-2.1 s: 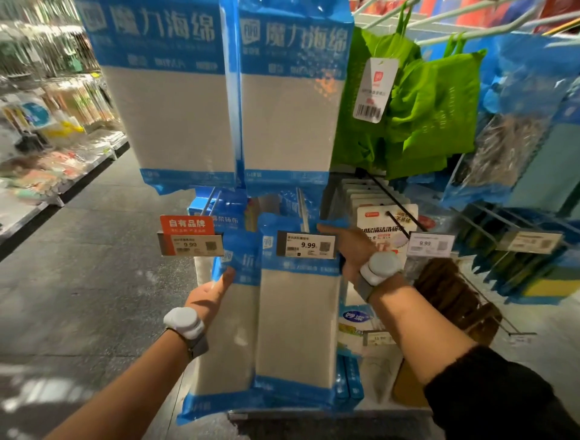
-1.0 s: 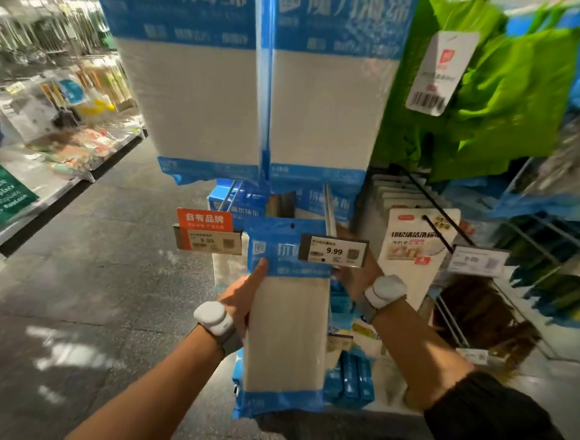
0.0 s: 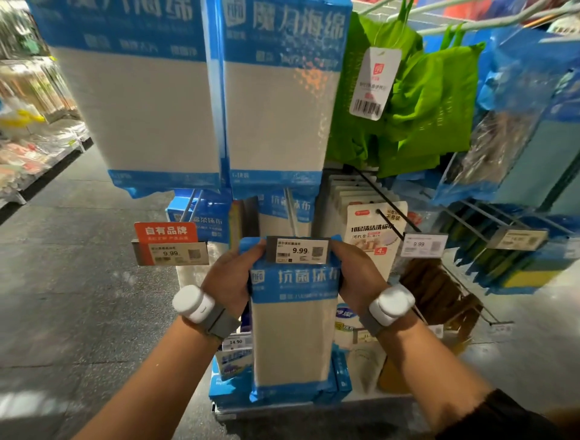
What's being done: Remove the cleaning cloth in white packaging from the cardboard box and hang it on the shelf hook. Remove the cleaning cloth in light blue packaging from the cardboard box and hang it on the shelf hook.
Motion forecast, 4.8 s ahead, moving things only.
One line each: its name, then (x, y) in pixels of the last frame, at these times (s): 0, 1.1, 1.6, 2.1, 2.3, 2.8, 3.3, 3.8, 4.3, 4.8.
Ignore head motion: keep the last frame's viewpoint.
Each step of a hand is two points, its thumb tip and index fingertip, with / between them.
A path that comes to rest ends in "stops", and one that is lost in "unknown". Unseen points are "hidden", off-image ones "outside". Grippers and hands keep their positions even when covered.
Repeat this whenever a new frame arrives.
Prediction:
white cleaning cloth pack with blue ends: (292, 322) (289, 247) (291, 241) (289, 230) stops
right hand: (321, 244)/(310, 249) (309, 192)/(307, 200) (309, 205)/(308, 209) (319, 243)/(311, 248) (356, 267)/(348, 275) (576, 374)/(555, 408) outside outside outside outside

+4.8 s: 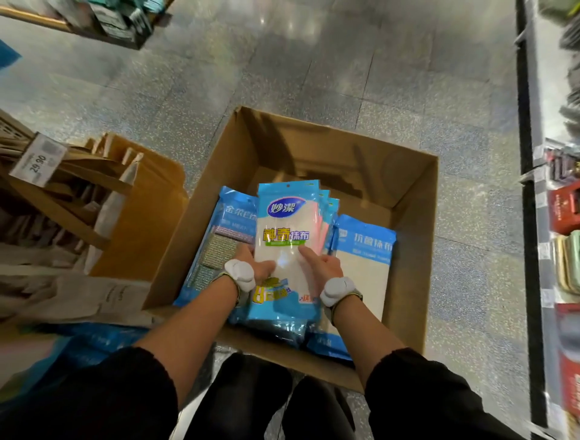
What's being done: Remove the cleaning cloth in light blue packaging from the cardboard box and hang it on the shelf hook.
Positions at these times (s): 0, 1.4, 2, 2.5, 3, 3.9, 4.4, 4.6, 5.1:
light blue cleaning cloth pack: (284, 256) (164, 353) outside outside outside outside hidden hidden hidden
light blue cleaning cloth pack: (323, 227) hidden outside outside outside outside outside outside outside
left hand: (273, 269)/(261, 259) outside/(112, 273) outside outside unknown
right hand: (298, 245)/(308, 259) (171, 295)/(183, 271) outside outside outside outside unknown

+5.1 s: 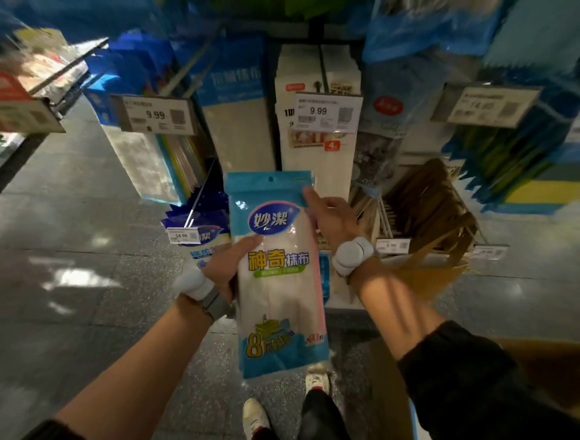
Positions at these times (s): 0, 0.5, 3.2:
light blue cleaning cloth pack: (276, 272) (284, 294) (319, 226)
light blue cleaning cloth pack: hidden (235, 258) (278, 272)
left hand: (266, 237)/(268, 240) (242, 232)/(253, 241) (268, 242)/(267, 243)
right hand: (308, 188)/(313, 204) (315, 212)/(313, 212) (328, 194)/(320, 205)

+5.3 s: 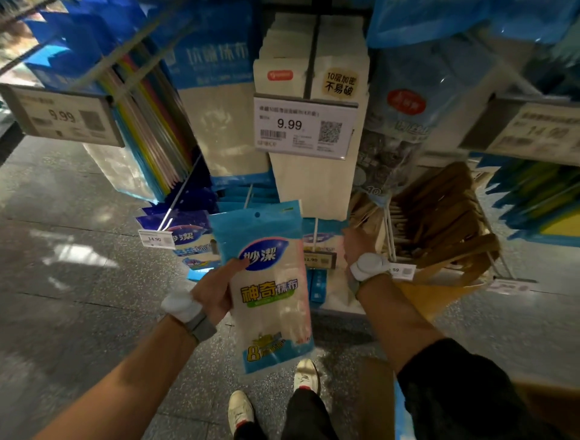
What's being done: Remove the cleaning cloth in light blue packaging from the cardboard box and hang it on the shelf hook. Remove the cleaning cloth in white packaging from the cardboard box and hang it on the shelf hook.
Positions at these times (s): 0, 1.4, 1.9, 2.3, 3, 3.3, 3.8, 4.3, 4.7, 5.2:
light blue cleaning cloth pack: (324, 243) (313, 236) hidden hidden hidden hidden hidden hidden hidden hidden
light blue cleaning cloth pack: (267, 289) (303, 287) (306, 246) (306, 239) stops
left hand: (249, 264)/(252, 257) (288, 263)/(282, 252) (289, 224)/(306, 226) (283, 247)/(297, 261) (395, 384)/(403, 416) outside outside outside outside outside
right hand: (345, 235)/(340, 239) (338, 257)/(334, 258) (337, 231)/(335, 231) unknown

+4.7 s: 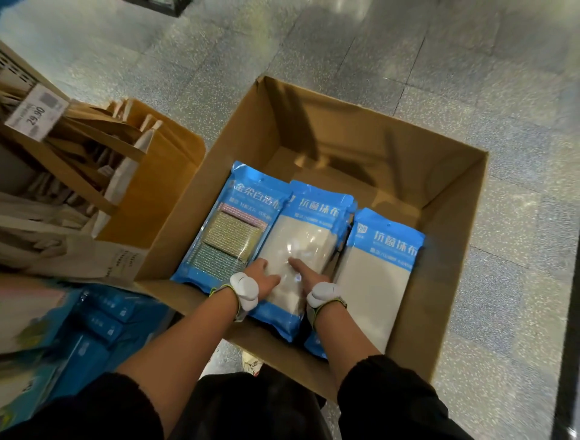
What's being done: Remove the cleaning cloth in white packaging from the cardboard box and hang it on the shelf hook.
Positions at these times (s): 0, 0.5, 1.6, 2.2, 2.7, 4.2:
white cleaning cloth pack with blue ends: (297, 256) (307, 248) (20, 300) hidden hidden hidden
left hand: (277, 276)/(265, 264) (283, 273)/(276, 262) outside/(10, 176) unknown
right hand: (288, 260)/(294, 269) (299, 251)/(325, 258) (3, 216)/(82, 197) unknown

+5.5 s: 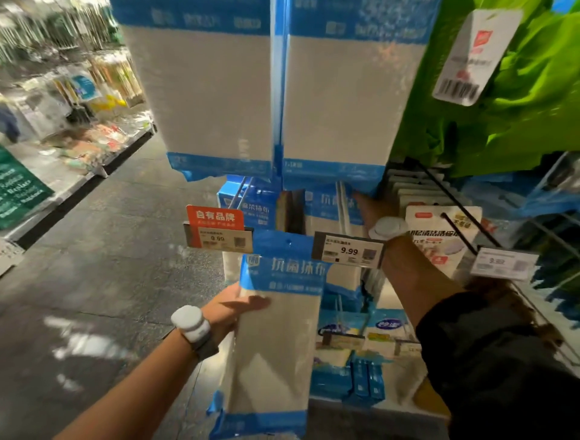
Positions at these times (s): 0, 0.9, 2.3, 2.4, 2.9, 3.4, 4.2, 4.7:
white cleaning cloth pack with blue ends: (333, 231) (340, 215) (340, 215) (340, 215) hidden hidden hidden hidden
white cleaning cloth pack with blue ends: (274, 336) (293, 374) (323, 335) (327, 333) (342, 286) (335, 235) (337, 215) (337, 215)
white cleaning cloth pack with blue ends: hidden hidden (240, 338) (241, 336) (250, 324) (268, 321) (329, 327) (334, 305)
left hand: (271, 302)/(275, 286) (280, 299)/(289, 303) (251, 272)/(244, 296) (252, 271)/(241, 297) (246, 262)/(243, 285) (256, 259)/(263, 286) (310, 272)/(316, 272) (316, 252)/(321, 243)
right hand: (353, 188)/(359, 185) (334, 276)/(333, 267) (363, 245)/(356, 243) (364, 244)/(358, 243) (357, 197)/(362, 194) (360, 189)/(367, 189) (371, 265)/(355, 265) (380, 245)/(360, 243)

